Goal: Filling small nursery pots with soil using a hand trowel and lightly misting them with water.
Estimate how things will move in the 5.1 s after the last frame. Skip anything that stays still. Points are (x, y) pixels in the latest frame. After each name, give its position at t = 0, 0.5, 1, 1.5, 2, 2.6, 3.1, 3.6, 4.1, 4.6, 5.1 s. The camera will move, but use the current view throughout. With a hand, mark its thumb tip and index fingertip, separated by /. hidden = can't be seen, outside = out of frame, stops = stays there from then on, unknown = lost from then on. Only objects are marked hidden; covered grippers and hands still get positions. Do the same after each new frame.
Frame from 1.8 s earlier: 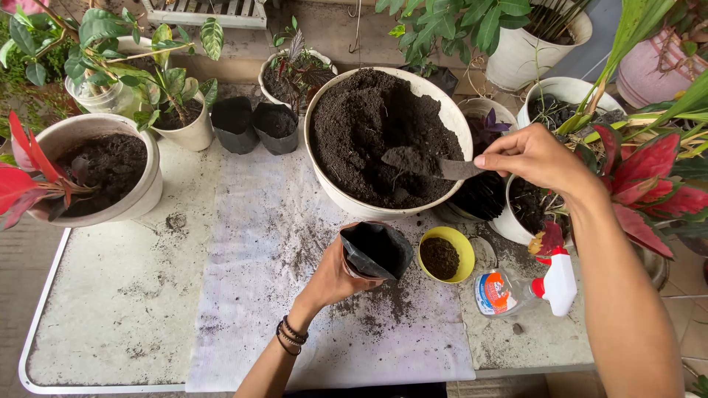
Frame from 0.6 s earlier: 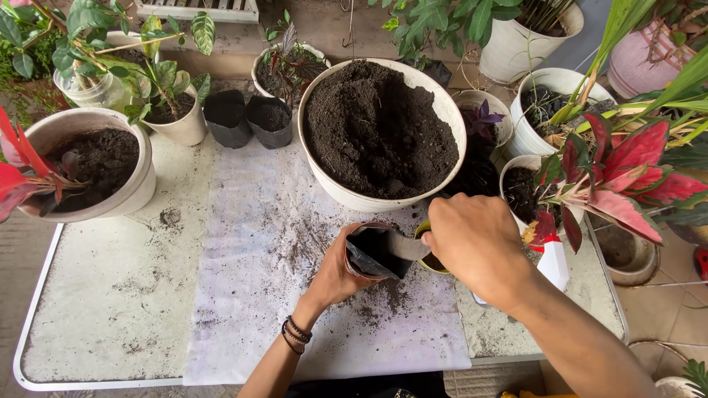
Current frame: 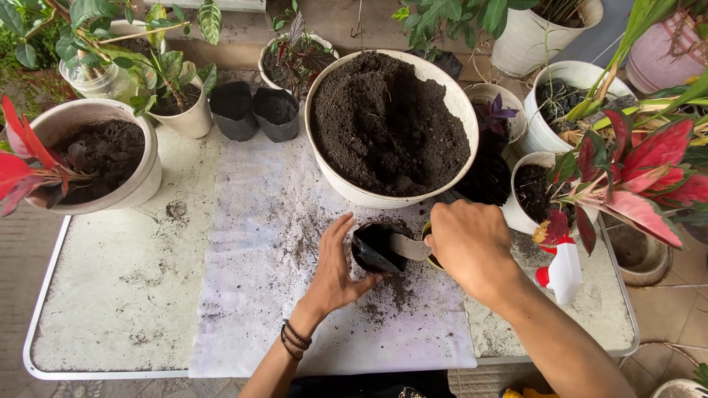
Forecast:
small metal hand trowel: (415, 250) (413, 252) (387, 252) (391, 247) (400, 253) (390, 247) (393, 245) (502, 202) (453, 168) (447, 164) (461, 157)
left hand: (377, 276)/(357, 219) (384, 273)/(380, 271) (383, 276)/(383, 274) (381, 276)/(381, 276) (382, 280)/(385, 271) (357, 243)/(353, 232) (354, 239)/(354, 232) (386, 294)/(348, 228) (392, 278)/(366, 224) (391, 279)/(368, 230) (387, 273)/(372, 222)
right hand: (441, 235)/(448, 249) (440, 238)/(443, 257) (405, 235)/(405, 242) (410, 228)/(408, 231) (423, 225)/(415, 228) (409, 230)/(413, 232) (408, 239)/(417, 238) (535, 196)/(556, 211) (468, 168)/(476, 173) (464, 167)/(464, 179) (481, 152)/(486, 156)

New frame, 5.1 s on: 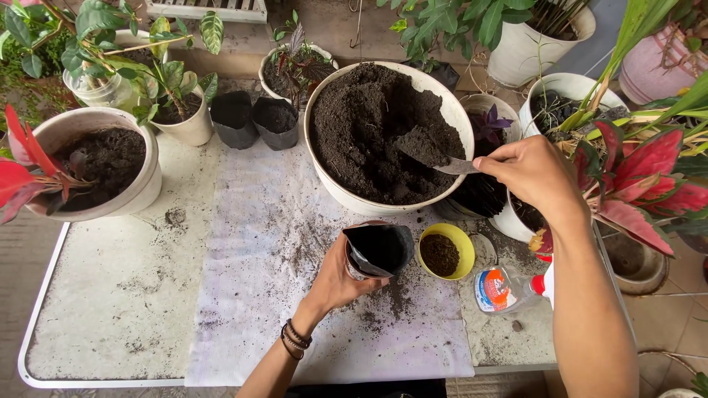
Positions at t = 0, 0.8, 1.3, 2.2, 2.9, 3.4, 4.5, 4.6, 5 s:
small metal hand trowel: (456, 167) (461, 224) (431, 262) (413, 262) (463, 224) (450, 118) (446, 155) (449, 156) (462, 170)
black plastic nursery bag pot: (377, 251) (376, 247) (382, 260) (385, 264) (378, 261) (376, 259) (379, 252) (379, 251) (384, 249)
left hand: (384, 281)/(370, 230) (386, 280)/(372, 219) (389, 292)/(372, 230) (387, 295)/(371, 237) (378, 291)/(361, 235) (380, 291)/(362, 235) (382, 284)/(365, 228) (384, 283)/(367, 227) (389, 281)/(372, 223)
right hand: (476, 162)/(480, 166) (482, 217)/(481, 222) (446, 247)/(463, 268) (434, 251)/(453, 255) (501, 219)/(502, 229) (468, 128)/(477, 131) (471, 154)/(473, 155) (474, 153)/(476, 155) (486, 166)/(487, 169)

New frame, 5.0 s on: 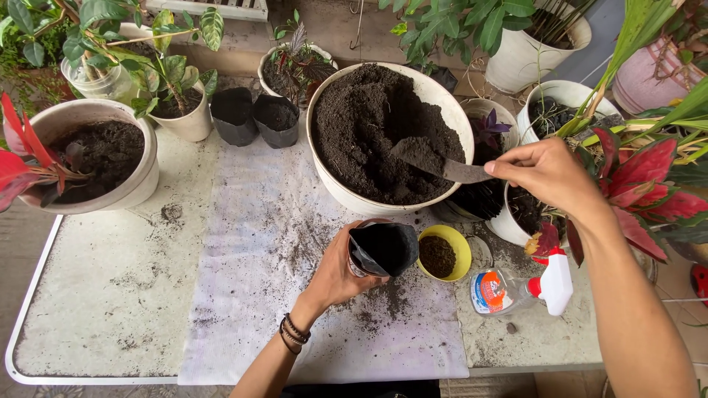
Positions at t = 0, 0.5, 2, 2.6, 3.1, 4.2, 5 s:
small metal hand trowel: (462, 172) (447, 247) (400, 265) (467, 160) (422, 177) (439, 173) (448, 252)
black plastic nursery bag pot: (383, 249) (380, 250) (386, 263) (377, 253) stops
left hand: (387, 282)/(372, 223) (382, 277)/(368, 222) (384, 295)/(377, 236) (375, 283)/(361, 229) stops
right hand: (486, 169)/(487, 172) (469, 235)/(478, 246) (427, 243)/(432, 252) (489, 156)/(503, 169) (440, 176)/(443, 188) (468, 174)/(465, 177) (471, 245)/(473, 255)

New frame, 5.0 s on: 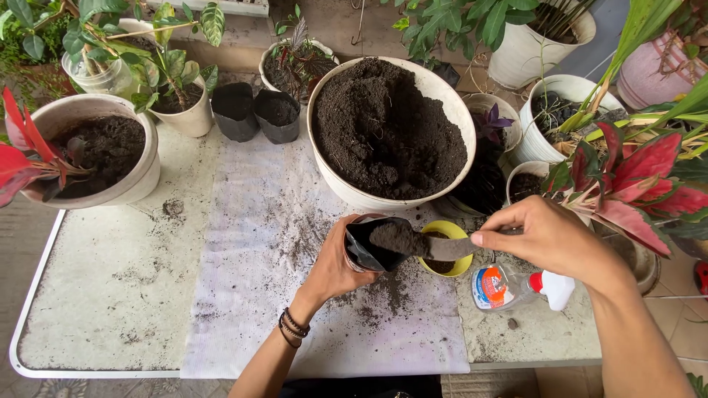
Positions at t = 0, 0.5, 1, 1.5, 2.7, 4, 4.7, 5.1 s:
small metal hand trowel: (449, 248) (415, 253) (410, 257) (401, 251) (426, 89) (444, 152) (459, 204) (441, 241)
black plastic nursery bag pot: (377, 244) (386, 258) (383, 258) (385, 257) (370, 249) (375, 246) (372, 237) (375, 246)
left hand: (378, 274)/(364, 220) (381, 287)/(371, 232) (381, 286)/(370, 232) (382, 286)/(372, 232) (371, 278)/(355, 226) (376, 278)/(360, 224) (374, 270)/(359, 214) (376, 278)/(361, 222)
right hand: (472, 240)/(474, 251) (428, 234)/(457, 248) (426, 238)/(438, 234) (421, 245)/(434, 250) (456, 97)/(452, 95) (468, 150)/(462, 152) (479, 193)/(474, 193) (457, 221)/(462, 231)

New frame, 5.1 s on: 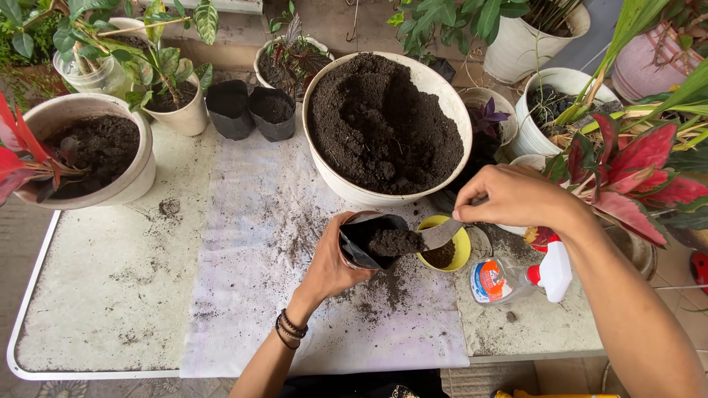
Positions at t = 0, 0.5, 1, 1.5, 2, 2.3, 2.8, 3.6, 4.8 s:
small metal hand trowel: (439, 234) (406, 242) (388, 239) (375, 250) (403, 242) (460, 170) (426, 127) (418, 131) (459, 160)
left hand: (375, 273)/(359, 217) (382, 280)/(369, 226) (380, 277)/(366, 229) (378, 286)/(363, 229) (380, 283)/(363, 226) (378, 285)/(361, 231) (386, 283)/(365, 229) (384, 283)/(366, 231) (375, 263)/(358, 210)
right hand: (455, 214)/(460, 224) (423, 223)/(433, 225) (412, 223)/(414, 232) (393, 232)/(396, 233) (429, 231)/(443, 237) (493, 156)/(500, 175) (450, 134)/(449, 140) (442, 127)/(429, 124) (481, 154)/(471, 152)

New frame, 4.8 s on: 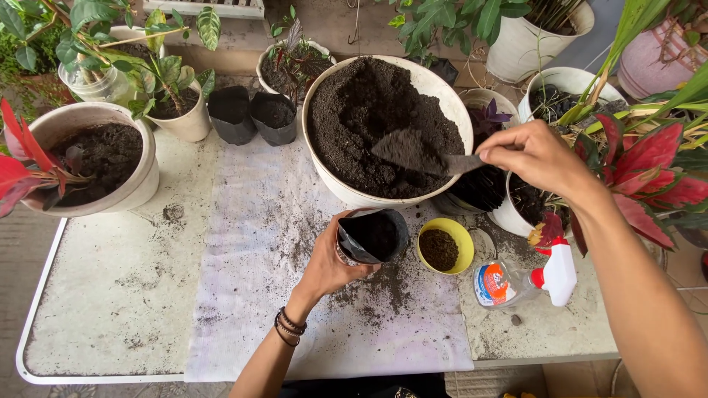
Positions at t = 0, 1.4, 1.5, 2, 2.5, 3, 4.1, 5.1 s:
small metal hand trowel: (460, 164) (418, 249) (416, 250) (417, 253) (475, 201) (433, 142) (459, 153) (430, 248)
black plastic nursery bag pot: (372, 237) (376, 254) (377, 253) (375, 256) (373, 254) (370, 247) (372, 242) (373, 250)
left hand: (377, 268)/(360, 214) (381, 285)/(365, 230) (382, 284)/(365, 229) (377, 286)/(363, 230) (376, 283)/(361, 231) (377, 277)/(358, 225) (377, 273)/(362, 221) (379, 281)/(363, 223)
right hand: (483, 157)/(473, 156) (450, 222)/(462, 241) (440, 227)/(451, 241) (448, 231)/(465, 249) (526, 181)/(523, 190) (452, 151)/(451, 160) (484, 146)/(484, 147) (446, 233)/(455, 248)

